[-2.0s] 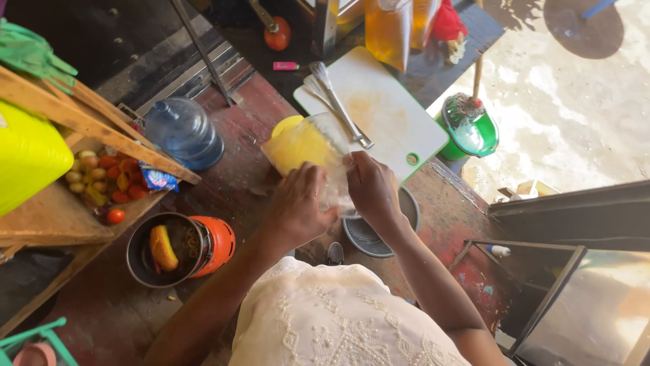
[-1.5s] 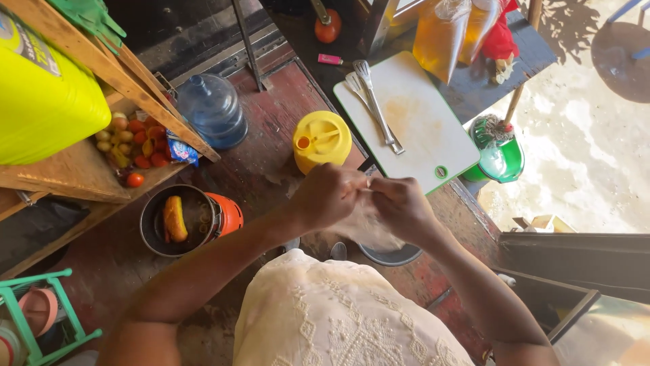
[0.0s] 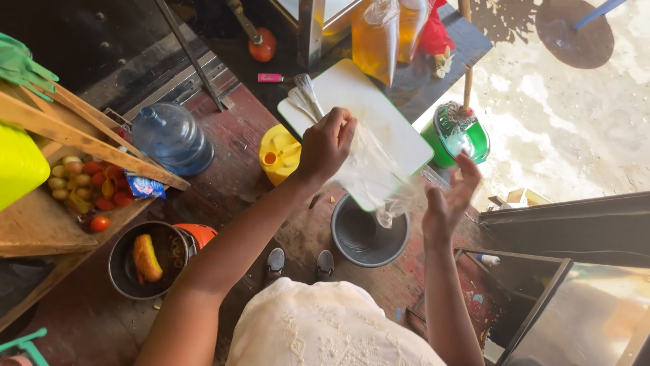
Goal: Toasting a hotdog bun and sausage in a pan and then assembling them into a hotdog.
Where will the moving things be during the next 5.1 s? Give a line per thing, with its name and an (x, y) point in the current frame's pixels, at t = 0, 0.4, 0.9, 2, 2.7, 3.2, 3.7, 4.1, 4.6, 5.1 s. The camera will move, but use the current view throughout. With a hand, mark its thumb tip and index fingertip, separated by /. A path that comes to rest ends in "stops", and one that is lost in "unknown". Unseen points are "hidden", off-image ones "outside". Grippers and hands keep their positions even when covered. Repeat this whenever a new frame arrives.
clear plastic bag: (376, 175) (345, 124) (368, 133) (368, 133) (368, 133) (368, 133) (368, 133) (368, 133) (275, 243) (346, 216)
hotdog bun: (146, 258) (146, 258) (146, 258) (162, 241) (157, 253) (156, 255) (145, 257) stops
left hand: (355, 121)/(351, 122) (350, 82)/(339, 83) (262, 181)/(261, 181) (183, 352)/(190, 348) (183, 348)/(190, 345) (185, 345)/(191, 343) (188, 340)/(195, 338) (243, 307)/(248, 307) (247, 258)/(237, 240) (307, 176)/(302, 176)
right hand: (427, 186)/(461, 155) (365, 142)/(381, 120) (383, 121)/(380, 117) (158, 263)/(159, 247) (165, 261)/(163, 259) (152, 268)/(165, 256) (277, 243)/(271, 232) (306, 230)/(312, 230) (268, 245)/(262, 242) (374, 169)/(373, 161)

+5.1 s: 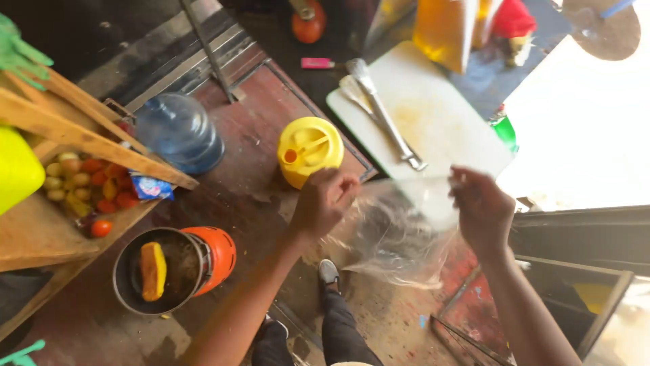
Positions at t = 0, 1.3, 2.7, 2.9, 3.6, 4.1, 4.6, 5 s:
clear plastic bag: (396, 229) (433, 96) stops
hotdog bun: (152, 270) (152, 270) (173, 258) (159, 258) (160, 261) (163, 268) (155, 263) (154, 260)
left hand: (363, 186)/(356, 185) (253, 209)/(245, 206) (174, 273)/(165, 267) (175, 262)/(152, 267) (176, 275)/(154, 269) (162, 270)/(157, 265) (151, 280)/(149, 274) (162, 275)/(150, 270)
right hand: (449, 178)/(450, 168) (293, 228)/(289, 230) (173, 303)/(175, 304) (169, 302)/(173, 301) (182, 304)/(183, 303) (180, 292)/(185, 290) (159, 281)/(169, 268) (167, 261)/(148, 255)

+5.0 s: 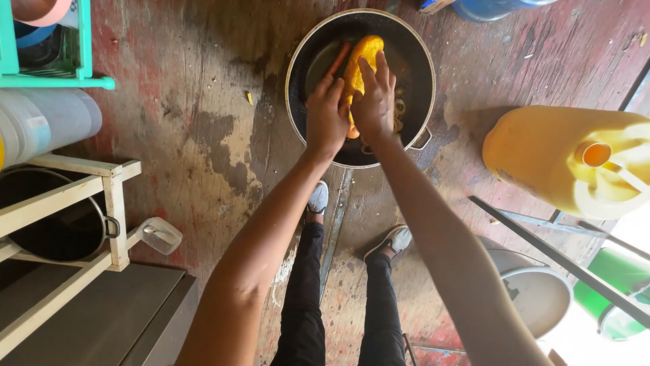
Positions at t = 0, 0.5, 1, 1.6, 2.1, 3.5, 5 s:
hotdog bun: (362, 76) (348, 90) (349, 92) (349, 97) (368, 83) hidden hidden
left hand: (344, 103)/(343, 80) (331, 124)/(332, 96) (332, 122)/(333, 107) (329, 124)/(331, 110) (350, 120)/(329, 81) outside unknown
right hand: (362, 91)/(362, 60) (357, 85)/(361, 50) (357, 89)/(359, 64) (355, 91)/(357, 65) (428, 233)/(432, 227) outside outside

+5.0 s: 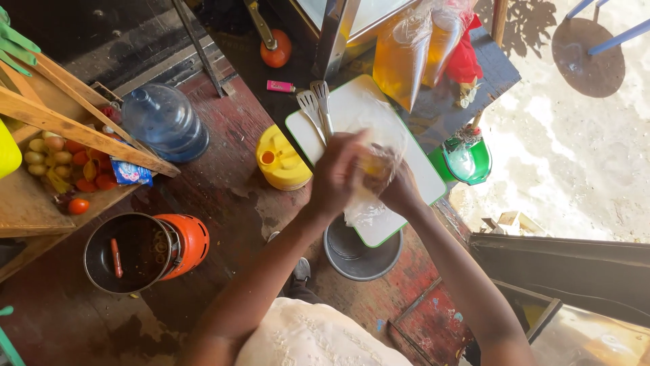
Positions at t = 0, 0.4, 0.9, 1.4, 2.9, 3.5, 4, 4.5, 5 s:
clear plastic bag: (374, 163) (349, 147) (285, 199) (252, 235) (226, 207) (231, 223) (211, 221) (219, 227) (227, 208)
hotdog bun: (374, 168) (335, 171) (305, 178) (232, 209) (238, 184) (247, 200) (223, 200) (227, 197) (222, 192)
kitchen knife: (260, 22) (260, 22) (260, 22) (260, 22) (238, 195) (239, 215) (247, 229) (247, 228) (232, 217)
left hand: (360, 154)/(359, 133) (329, 166)/(333, 161) (214, 183)/(236, 122) (194, 200)/(234, 183) (190, 172)/(205, 151) (221, 206)/(222, 187) (193, 199)/(206, 177) (252, 214)/(201, 198) (204, 182)/(217, 167)
right hand: (357, 176)/(369, 153) (316, 195)/(326, 172) (283, 199)/(308, 152) (271, 143)/(267, 127) (282, 247)/(261, 220) (282, 268)/(261, 236) (289, 282)/(265, 247) (279, 274)/(258, 241) (278, 269)/(256, 236)

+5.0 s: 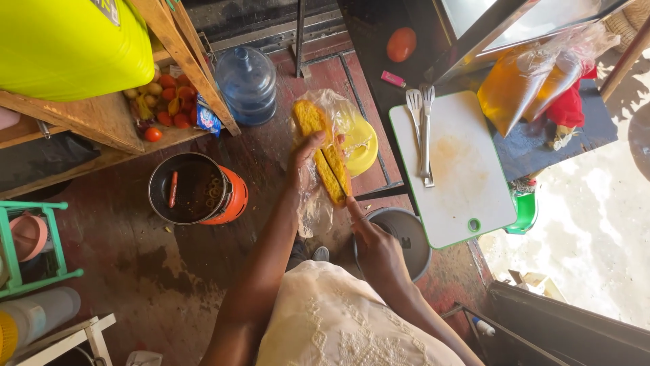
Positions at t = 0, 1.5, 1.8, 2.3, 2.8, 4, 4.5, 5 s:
clear plastic bag: (323, 168) (305, 156) (305, 161) (308, 174) (323, 181) (324, 177) (309, 187) (306, 192)
hotdog bun: (323, 153) (317, 146) (327, 149) (327, 160) (335, 145) (325, 149) (319, 153) (302, 160)
kitchen knife: (334, 175) (321, 154) (335, 167) (337, 181) (348, 173) (350, 186) (343, 192) (347, 220)
left hand: (316, 138)/(322, 130) (302, 116)/(328, 111) (306, 126)/(326, 118) (329, 157)/(320, 130) (343, 161)/(320, 137) (327, 137)/(333, 141) (321, 150)/(318, 148) (302, 161)/(302, 158)
right hand: (359, 232)/(351, 198) (343, 202)/(333, 168) (354, 215)/(343, 182) (357, 226)/(343, 186) (359, 213)/(350, 180) (368, 232)/(357, 196) (361, 230)/(354, 202) (384, 259)/(374, 229)

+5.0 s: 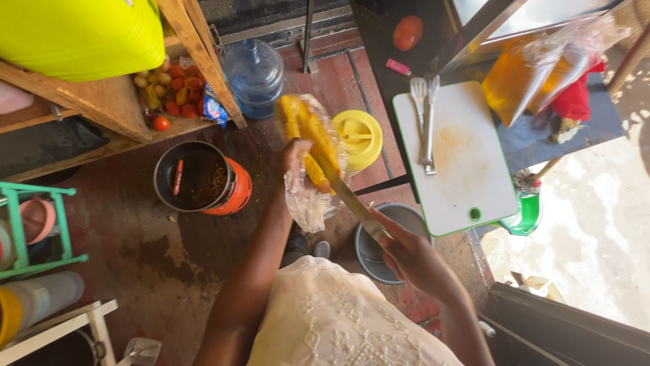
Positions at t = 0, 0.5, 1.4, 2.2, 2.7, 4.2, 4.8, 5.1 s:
clear plastic bag: (310, 173) (284, 201) (136, 277) (140, 254) (157, 273) (161, 268) (163, 262) (168, 263)
hotdog bun: (308, 140) (265, 171) (107, 269) (117, 239) (133, 264) (151, 258) (152, 252) (158, 255)
kitchen knife: (350, 198) (467, 146) hidden (470, 156) hidden hidden hidden hidden
metal tongs: (427, 123) (427, 123) hidden (427, 110) (224, 193) (224, 171) (214, 158) (217, 187)
left hand: (307, 141)/(308, 139) (280, 167)/(271, 154) (103, 270)/(115, 252) (112, 241)/(129, 223) (129, 267)/(140, 252) (145, 258)/(163, 246) (148, 251)/(163, 241) (153, 254)/(170, 244)
right hand: (386, 240)/(377, 211) (447, 153)/(462, 146) (440, 111)/(445, 132) (425, 134)/(426, 135) (245, 203)/(240, 197) (242, 179)/(236, 177) (229, 165)/(228, 160) (233, 186)/(227, 186)

